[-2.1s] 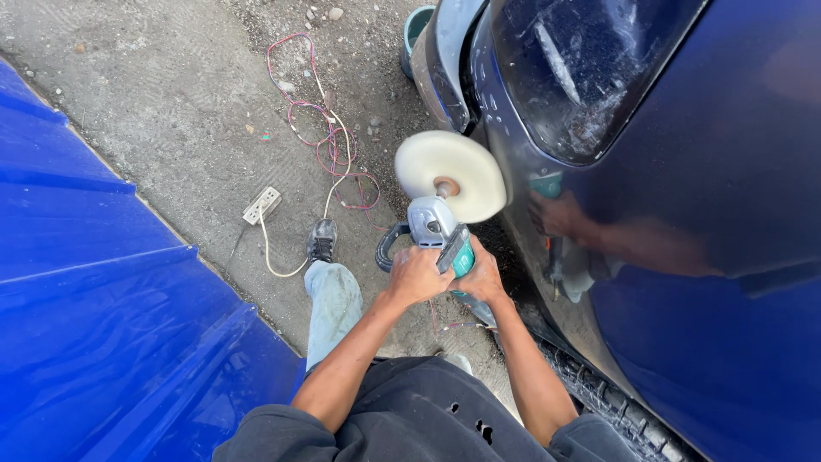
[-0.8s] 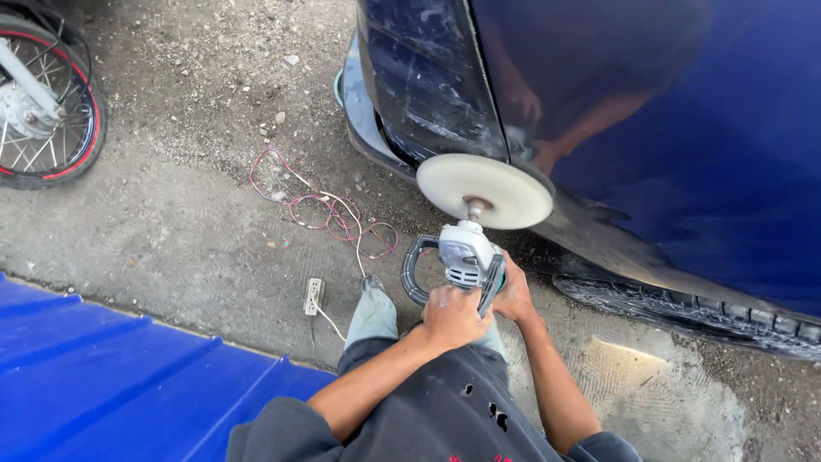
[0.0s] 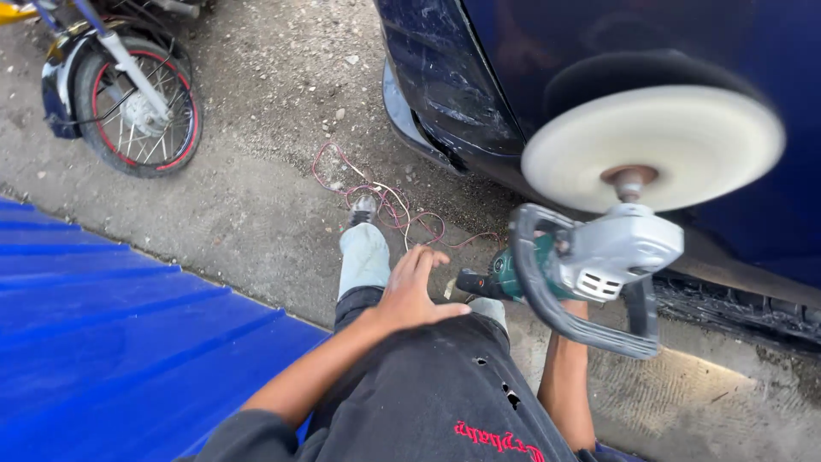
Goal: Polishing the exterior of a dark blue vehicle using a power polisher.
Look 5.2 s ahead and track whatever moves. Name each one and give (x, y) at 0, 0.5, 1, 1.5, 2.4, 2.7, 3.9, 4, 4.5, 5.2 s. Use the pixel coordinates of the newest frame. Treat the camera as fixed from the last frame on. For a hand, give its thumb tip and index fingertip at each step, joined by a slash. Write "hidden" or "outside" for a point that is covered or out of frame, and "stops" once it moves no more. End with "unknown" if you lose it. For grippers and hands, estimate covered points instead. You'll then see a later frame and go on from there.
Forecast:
teal power polisher with white pad: (584, 257) (641, 289) (568, 305) (547, 294) (532, 281) (535, 281) (537, 280) (544, 285) (567, 304) (534, 300)
left hand: (471, 318)/(451, 270) (476, 316)/(482, 292) (436, 305)/(443, 291) (447, 278)/(456, 266) (452, 249)/(467, 238) (451, 252)/(460, 241) (466, 269)/(480, 255) (471, 273)/(483, 258) (472, 286)/(479, 275) (413, 269)/(429, 254)
right hand: (593, 248)/(557, 239) (608, 335)/(643, 257) (581, 327)/(575, 280) (558, 314)/(547, 271) (531, 299)/(527, 255) (535, 301)/(529, 254) (541, 296)/(534, 258) (549, 300)/(540, 261) (572, 319)/(559, 279) (538, 318)/(529, 273)

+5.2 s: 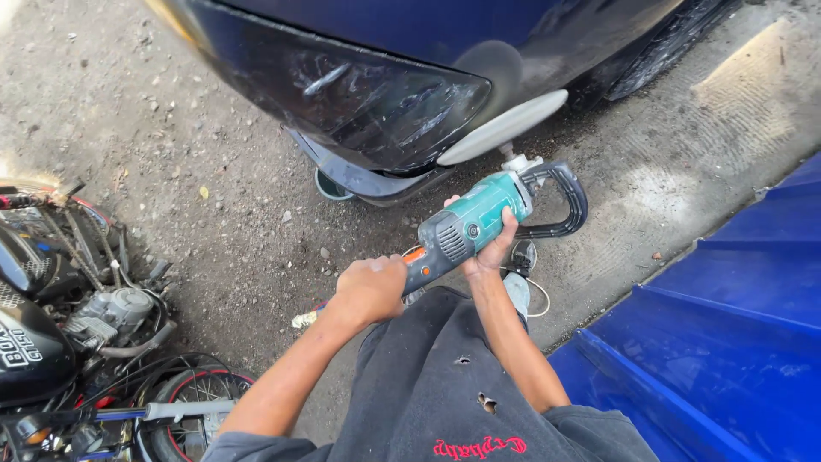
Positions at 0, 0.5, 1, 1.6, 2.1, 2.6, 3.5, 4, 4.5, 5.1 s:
teal power polisher with white pad: (491, 205) (466, 219) (480, 211) (504, 202) (487, 209) (487, 213) (449, 232) (486, 213) (487, 211) (499, 213)
left hand: (394, 297)/(392, 274) (362, 325)/(355, 293) (383, 324)/(372, 295) (407, 304)/(405, 278) (387, 301)/(387, 275) (383, 298)/(382, 273) (338, 322)/(340, 296) (376, 303)/(378, 277) (380, 301)/(381, 277) (383, 297)/(385, 270)
right hand: (510, 211)/(471, 192) (481, 223)/(445, 202) (496, 218)/(459, 197) (526, 205)/(490, 180) (511, 216)/(472, 192) (511, 215)/(471, 192) (473, 235)/(436, 211) (510, 219)/(476, 190) (514, 219)/(478, 189) (521, 222)/(484, 192)

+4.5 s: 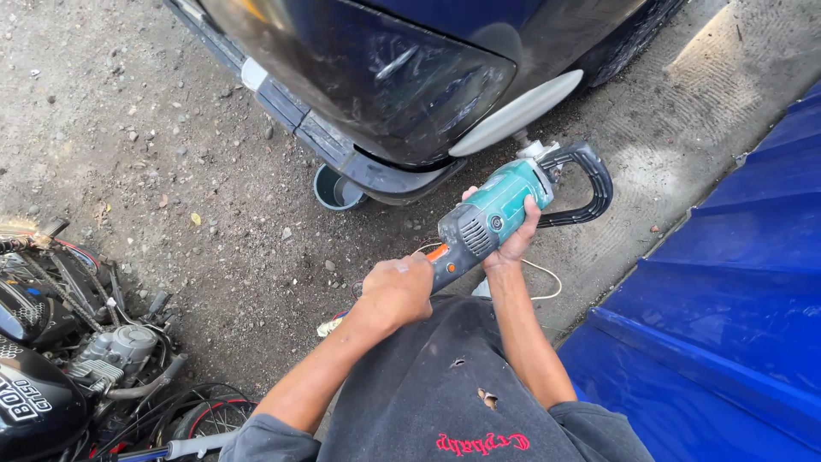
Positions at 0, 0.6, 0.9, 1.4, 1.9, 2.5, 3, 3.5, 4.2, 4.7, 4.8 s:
teal power polisher with white pad: (508, 195) (520, 195) (522, 199) (550, 197) (540, 225) (429, 250) (387, 278) (385, 259) (403, 261) (402, 255) (401, 251)
left hand: (418, 297)/(414, 274) (421, 293)/(417, 267) (427, 297)/(423, 268) (462, 299)/(457, 274) (443, 330)/(440, 299) (314, 323)/(318, 296) (243, 307)/(254, 282) (238, 273)/(250, 243) (277, 266)/(284, 237) (275, 287)/(279, 255) (276, 288)/(277, 258)
right hand: (535, 198)/(492, 179) (542, 200)/(498, 180) (546, 204)/(501, 183) (581, 202)/(534, 177) (569, 234)/(518, 206) (450, 261)/(421, 223) (395, 292)/(375, 249) (389, 277)/(376, 240) (407, 276)/(390, 241) (409, 268)/(389, 237) (408, 265)/(385, 235)

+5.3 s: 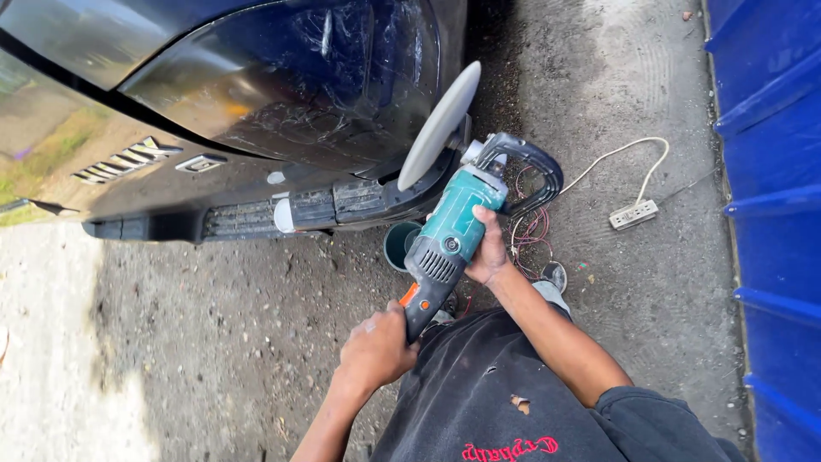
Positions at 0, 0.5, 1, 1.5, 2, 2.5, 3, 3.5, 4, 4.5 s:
teal power polisher with white pad: (467, 205) (476, 200) (472, 203) (486, 227) (491, 236) (502, 234) (511, 232) (503, 238) (514, 252) (523, 276)
left hand: (415, 346)/(393, 320) (465, 332)/(441, 313) (468, 341)/(443, 323) (420, 356)/(402, 326) (403, 346)/(390, 315) (399, 338)/(389, 309) (406, 342)/(396, 311) (402, 346)/(393, 318) (436, 371)/(416, 344) (445, 388)/(433, 366)
right hand: (481, 208)/(444, 202) (494, 194)/(458, 191) (491, 203)/(453, 200) (507, 231)/(462, 216) (511, 248)/(468, 225) (521, 245)/(473, 220) (532, 246)/(483, 217) (522, 250)/(469, 226) (534, 263)/(483, 240) (545, 286)/(495, 257)

